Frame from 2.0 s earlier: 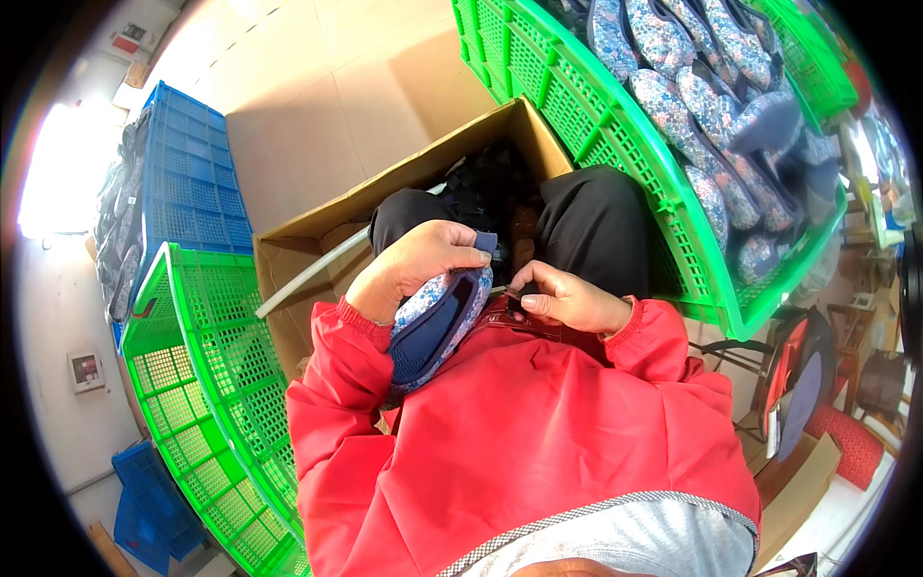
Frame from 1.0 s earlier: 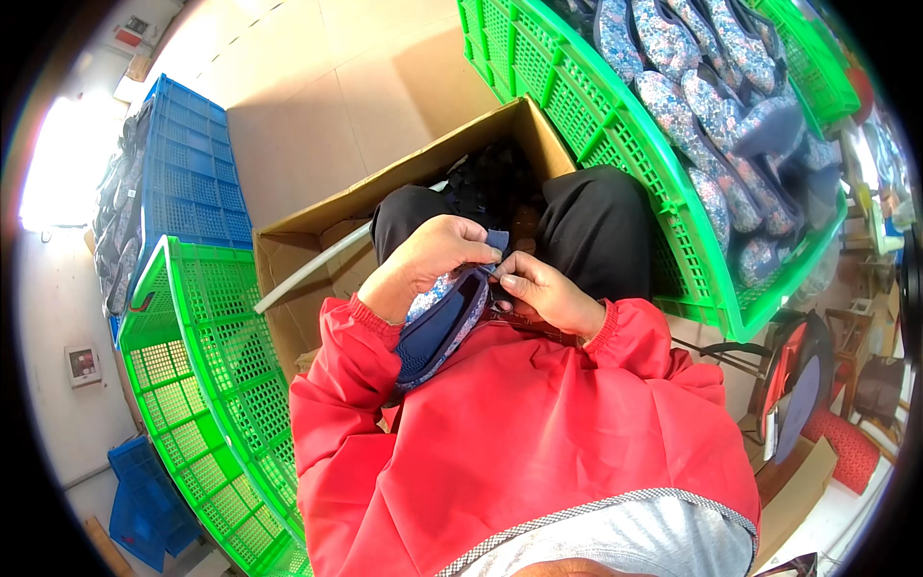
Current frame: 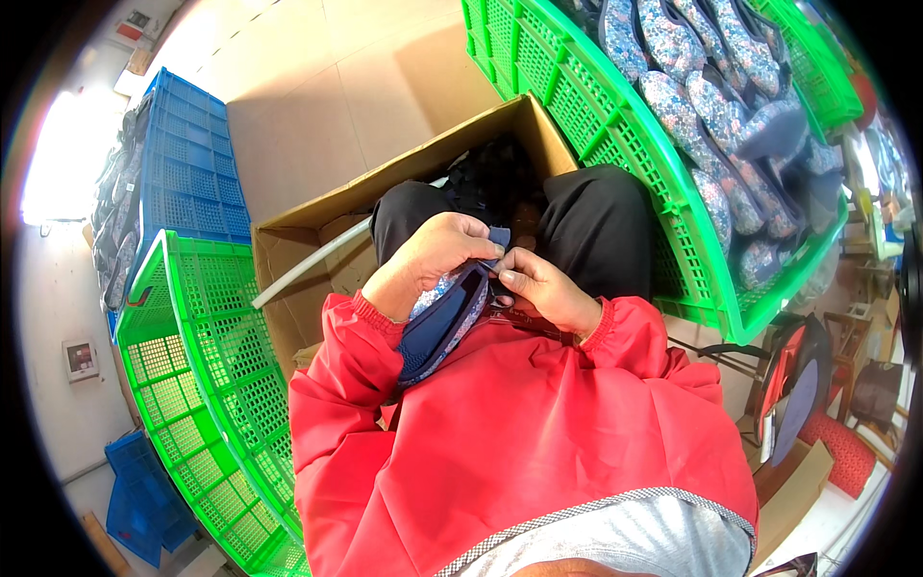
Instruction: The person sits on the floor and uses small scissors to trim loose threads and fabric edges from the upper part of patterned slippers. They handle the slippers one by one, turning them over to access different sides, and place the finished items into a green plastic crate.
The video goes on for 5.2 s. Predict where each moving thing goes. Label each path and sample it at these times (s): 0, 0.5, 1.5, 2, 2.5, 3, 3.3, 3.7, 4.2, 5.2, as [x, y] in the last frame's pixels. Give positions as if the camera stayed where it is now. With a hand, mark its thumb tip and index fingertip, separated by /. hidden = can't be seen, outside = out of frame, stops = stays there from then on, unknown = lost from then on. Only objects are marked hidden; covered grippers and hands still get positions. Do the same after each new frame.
navy slipper with floral lining: [443, 314] [445, 314] [434, 316] [467, 266] [474, 311] [487, 324] [489, 308] [441, 277] [433, 285] [452, 282]
small thread scissors: [496, 274] [498, 272] [494, 262] [486, 170] [499, 239] [496, 250] [469, 238] [495, 239] [485, 257] [493, 273]
left hand: [495, 249]/[487, 259] [499, 246]/[486, 255] [441, 262]/[443, 222] [441, 217]/[434, 163] [456, 273]/[452, 259] [449, 287]/[483, 281] [455, 280]/[492, 263] [421, 259]/[411, 223] [413, 255]/[410, 244] [433, 311]/[420, 304]
right hand: [500, 274]/[501, 280] [501, 271]/[501, 278] [468, 281]/[489, 248] [484, 186]/[476, 158] [503, 264]/[480, 256] [494, 280]/[480, 281] [468, 264]/[454, 265] [478, 248]/[469, 251] [464, 285]/[475, 273] [471, 281]/[477, 279]

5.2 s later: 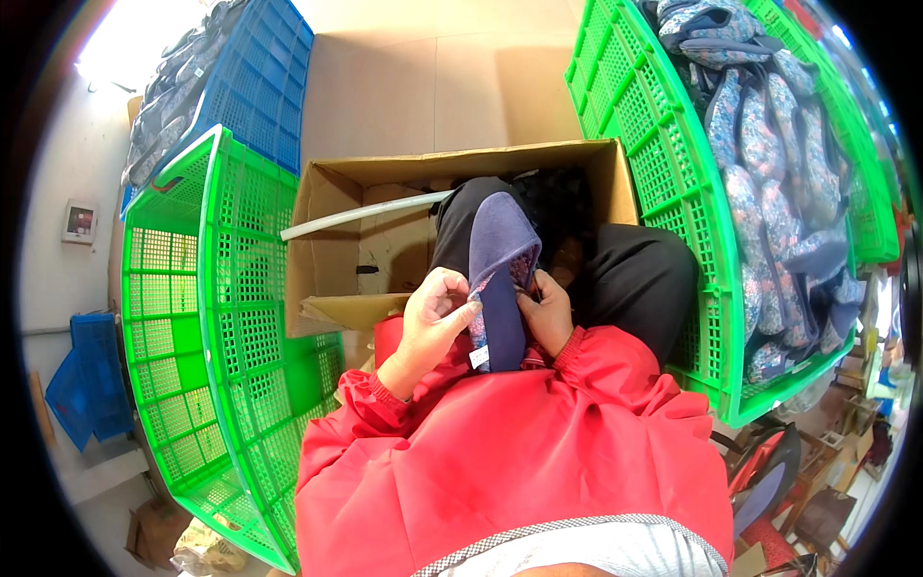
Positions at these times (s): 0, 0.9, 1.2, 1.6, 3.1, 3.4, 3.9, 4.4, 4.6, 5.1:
navy slipper with floral lining: [499, 286] [472, 282] [429, 272] [441, 273] [489, 292] [495, 294] [497, 296] [499, 296] [495, 297] [487, 273]
small thread scissors: [535, 291] [536, 283] [527, 277] [527, 277] [536, 283] [535, 279] [522, 281] [522, 280] [532, 277] [562, 279]
left hand: [476, 307]/[466, 295] [441, 285]/[435, 287] [389, 259]/[386, 270] [408, 270]/[403, 275] [499, 271]/[493, 269] [502, 269]/[495, 266] [503, 266]/[496, 265] [506, 264]/[496, 265] [502, 258]/[493, 257] [548, 205]/[551, 189]
right hand: [512, 291]/[519, 291] [528, 282]/[529, 273] [516, 322]/[513, 283] [507, 318]/[508, 287] [545, 300]/[527, 279] [539, 292]/[531, 273] [523, 295]/[522, 279] [522, 292]/[520, 277] [526, 300]/[525, 276] [534, 288]/[533, 280]

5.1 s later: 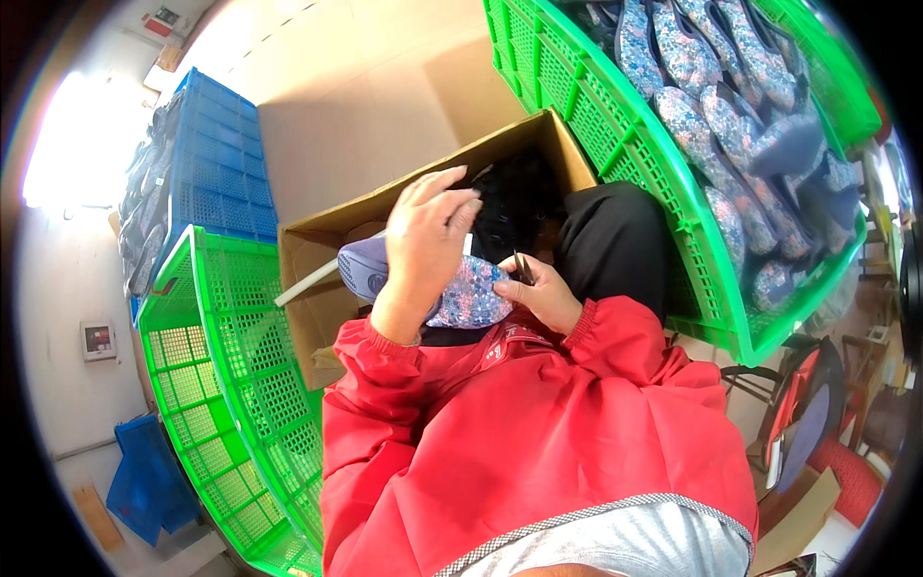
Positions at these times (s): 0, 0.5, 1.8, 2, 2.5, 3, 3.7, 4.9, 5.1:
navy slipper with floral lining: [447, 286] [454, 284] [464, 302] [467, 302] [471, 299] [436, 259] [541, 212] [470, 247] [466, 262]
small thread scissors: [522, 268] [518, 257] [497, 278] [496, 276] [516, 250] [554, 220] [613, 210] [475, 223] [458, 226]
left hand: [469, 206]/[467, 189] [436, 307]/[441, 261] [457, 309]/[438, 272] [458, 308]/[442, 272] [462, 310]/[448, 273] [456, 304]/[474, 281] [537, 217]/[549, 216] [449, 272]/[440, 273] [429, 268]/[420, 267]
right hand: [495, 286]/[495, 278] [505, 267]/[495, 276] [489, 283]/[500, 272] [489, 282]/[500, 271] [518, 253]/[515, 255] [535, 222]/[519, 227] [588, 236]/[592, 213] [455, 267]/[467, 253] [444, 259]/[456, 246]

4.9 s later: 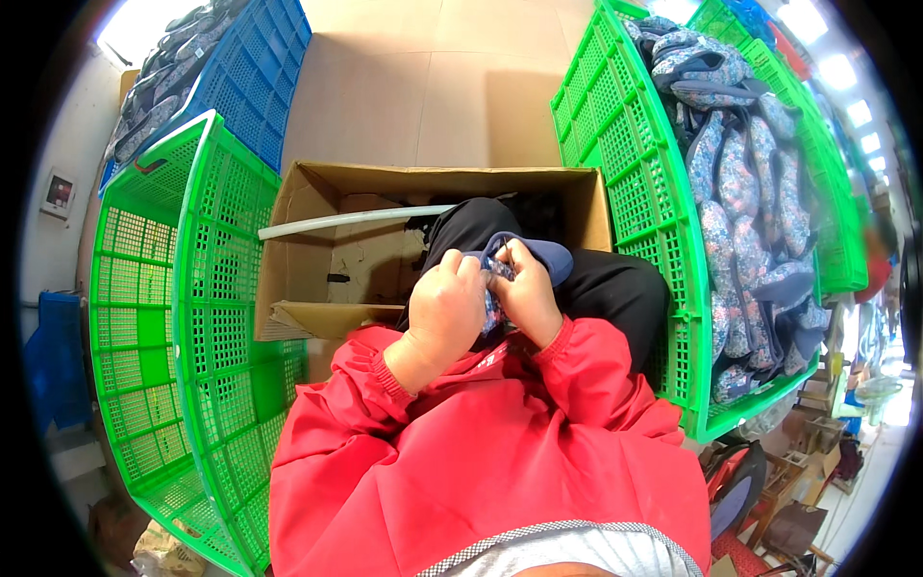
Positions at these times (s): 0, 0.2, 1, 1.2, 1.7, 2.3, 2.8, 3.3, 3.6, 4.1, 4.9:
navy slipper with floral lining: [508, 263] [492, 274] [477, 273] [468, 272] [467, 292] [464, 303] [461, 280] [449, 274] [443, 278] [453, 281] [422, 276]
small thread scissors: [518, 243] [499, 238] [503, 243] [492, 247] [571, 255] [506, 276] [495, 281] [481, 275] [474, 279] [516, 284] [544, 275]
left hand: [481, 277]/[474, 275] [456, 265]/[446, 260] [467, 305]/[451, 303] [443, 301]/[438, 297] [401, 274]/[409, 262] [445, 309]/[453, 281] [448, 241]/[442, 236] [428, 231]/[424, 221] [417, 236]/[414, 232] [402, 252]/[402, 227] [367, 218]/[354, 175]
right hand: [483, 274]/[499, 266] [472, 262]/[488, 255] [468, 250]/[487, 252] [459, 251]/[479, 254] [540, 257]/[532, 251] [488, 296]/[496, 280] [482, 300]/[484, 280] [470, 293]/[475, 274] [467, 294]/[471, 279] [489, 293]/[492, 288] [537, 284]/[531, 270]

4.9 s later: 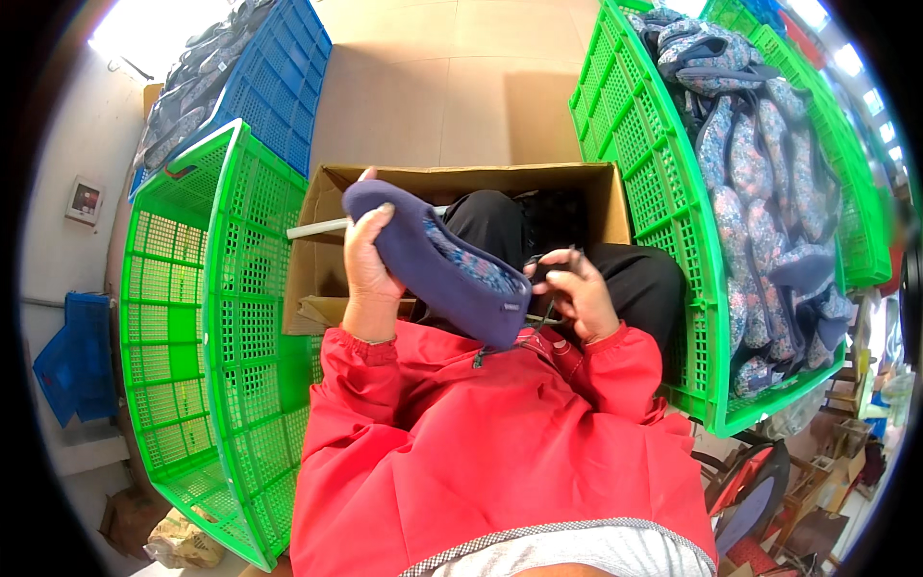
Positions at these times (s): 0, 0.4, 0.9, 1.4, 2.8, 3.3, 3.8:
navy slipper with floral lining: [438, 264] [437, 266] [478, 267] [501, 257] [470, 270] [470, 271] [473, 250]
small thread scissors: [560, 264] [538, 250] [580, 255] [599, 247] [563, 251] [564, 251] [590, 248]
left hand: [385, 209]/[373, 172] [366, 205]/[365, 180] [378, 203]/[386, 197] [415, 219]/[418, 214] [398, 225]/[401, 223] [396, 226]/[398, 226] [380, 224]/[386, 226]
right hand: [552, 273]/[547, 260] [538, 276]/[522, 258] [557, 257]/[552, 263] [583, 242]/[579, 251] [539, 255]/[543, 259] [546, 260]/[545, 259] [567, 249]/[564, 251]

